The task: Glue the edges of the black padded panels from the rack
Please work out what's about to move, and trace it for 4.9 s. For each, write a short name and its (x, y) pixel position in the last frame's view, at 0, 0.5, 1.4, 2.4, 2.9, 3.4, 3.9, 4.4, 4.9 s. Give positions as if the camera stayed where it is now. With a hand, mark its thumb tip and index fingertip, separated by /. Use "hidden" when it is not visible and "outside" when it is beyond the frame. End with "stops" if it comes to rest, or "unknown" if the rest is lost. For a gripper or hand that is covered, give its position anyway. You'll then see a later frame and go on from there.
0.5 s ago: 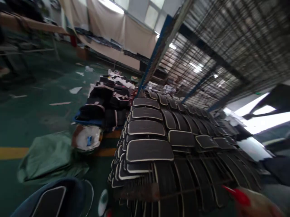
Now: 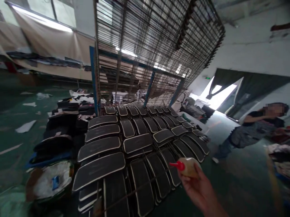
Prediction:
glue bottle with red nozzle: (188, 168) (206, 146) (221, 152) (213, 149) (211, 159) (218, 178) (221, 195) (211, 167) (206, 176)
black padded panel: hidden (161, 209) outside (177, 200) (175, 201) (170, 210) (160, 210) (140, 185) (139, 181)
right hand: (190, 164)/(186, 161) (216, 139)/(204, 140) (230, 148)/(213, 140) (221, 144)/(212, 144) (218, 155)/(206, 150) (227, 175)/(210, 161) (235, 197)/(205, 173) (223, 166)/(207, 154) (217, 176)/(199, 161)

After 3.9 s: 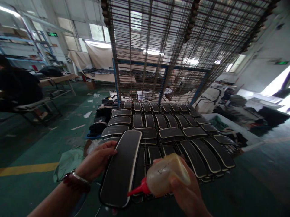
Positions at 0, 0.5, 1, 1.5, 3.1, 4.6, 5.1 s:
glue bottle with red nozzle: (165, 175) (174, 157) (167, 163) (170, 157) hidden (202, 143) (198, 146)
black padded panel: (121, 168) (120, 154) (120, 151) (120, 153) hidden hidden (142, 170)
left hand: (120, 153)/(121, 145) (108, 152)/(104, 149) (108, 154)/(104, 151) (107, 157)/(104, 154) unknown
right hand: (172, 179)/(165, 159) (182, 157)/(178, 147) (175, 164)/(169, 151) (176, 160)/(174, 148) unknown

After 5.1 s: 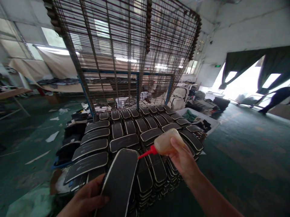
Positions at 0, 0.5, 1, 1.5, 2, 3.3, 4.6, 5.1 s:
glue bottle with red nozzle: (166, 142) (163, 157) (157, 180) (156, 189) (143, 153) (230, 175) hidden (209, 165)
black padded panel: (118, 184) (115, 193) (105, 206) (99, 194) (115, 197) (150, 167) (158, 157) (158, 157)
left hand: (111, 198)/(119, 179) (110, 200)/(118, 180) (107, 195)/(113, 179) (99, 181)/(101, 171) (112, 189)/(116, 173) (146, 168)/(144, 162) (155, 158)/(151, 154) (156, 152)/(150, 149)
right hand: (172, 138)/(169, 136) (168, 153)/(165, 148) (164, 181)/(157, 163) (162, 193)/(157, 171) (147, 148)/(149, 145) (234, 173)/(230, 167) unknown

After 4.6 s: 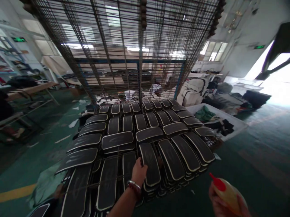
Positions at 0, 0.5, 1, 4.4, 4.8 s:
glue bottle with red nozzle: hidden (215, 192) (220, 196) (32, 161) (24, 182)
black padded panel: (150, 163) (150, 163) (150, 166) outside outside
black padded panel: (39, 212) (39, 212) (39, 212) outside outside
left hand: (146, 163)/(143, 158) (148, 157)/(143, 152) (147, 165)/(140, 153) outside outside

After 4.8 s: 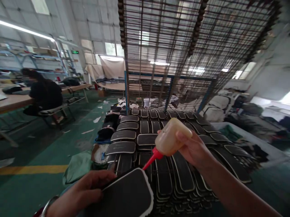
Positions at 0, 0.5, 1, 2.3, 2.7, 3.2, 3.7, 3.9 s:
glue bottle with red nozzle: (171, 137) (175, 141) (178, 146) (172, 153) (167, 162) (163, 175) (170, 159) (167, 164)
black padded panel: (122, 197) (130, 190) (127, 186) (124, 176) (119, 177) (116, 169) (120, 159) (120, 158)
left hand: (105, 199)/(122, 187) (114, 190)/(129, 184) (111, 181)/(122, 175) (119, 174)/(119, 161) (119, 167)/(119, 156) (112, 159)/(111, 151) (109, 164)/(105, 159) (109, 162)/(107, 157)
right hand: (177, 131)/(169, 126) (180, 136)/(175, 130) (184, 140)/(178, 135) (178, 148)/(175, 146) (174, 160)/(170, 151) (170, 176)/(165, 159) (177, 160)/(175, 148) (173, 165)/(170, 152)

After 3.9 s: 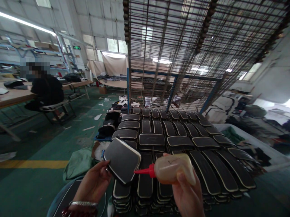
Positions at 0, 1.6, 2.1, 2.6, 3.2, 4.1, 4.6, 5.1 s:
glue bottle with red nozzle: (172, 169) hidden hidden (163, 170) (191, 141) (184, 148) (175, 163) (169, 183)
black padded panel: (122, 160) hidden hidden (136, 166) (131, 178) (128, 179) (123, 184) (117, 184)

